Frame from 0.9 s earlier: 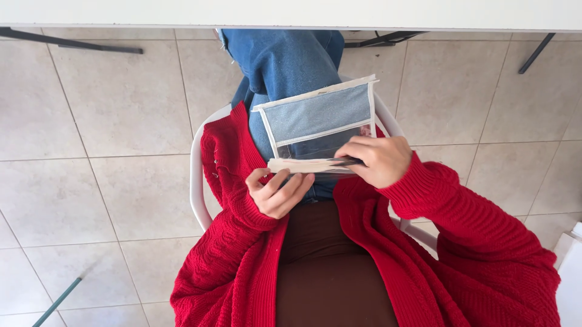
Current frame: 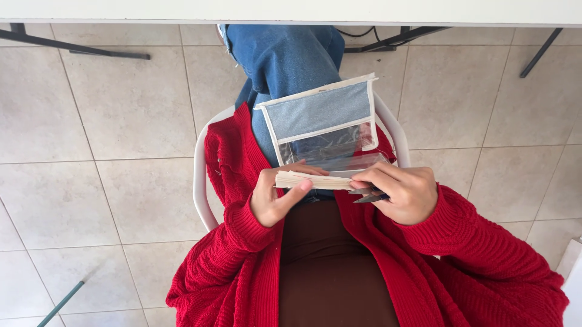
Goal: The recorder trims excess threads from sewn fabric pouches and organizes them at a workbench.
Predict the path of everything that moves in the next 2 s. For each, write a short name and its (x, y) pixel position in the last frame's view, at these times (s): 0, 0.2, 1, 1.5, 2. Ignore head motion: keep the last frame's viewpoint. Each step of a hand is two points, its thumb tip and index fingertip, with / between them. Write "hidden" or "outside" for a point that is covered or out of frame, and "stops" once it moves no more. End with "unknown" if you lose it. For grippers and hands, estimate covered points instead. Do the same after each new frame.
black thread snips: (369, 194) (371, 191) (350, 130) (382, 121) (367, 126)
clear and pale fabric pouch with white trim: (329, 175) (337, 173) (316, 129) (340, 151) (347, 161)
left hand: (312, 182)/(320, 179) (317, 187)/(323, 180) (335, 125)/(340, 110) (329, 125)/(326, 121) (339, 140)/(335, 140)
right hand: (358, 173)/(357, 182) (359, 171)/(355, 174) (335, 138)/(345, 134) (362, 139)/(365, 126) (342, 136)/(345, 133)

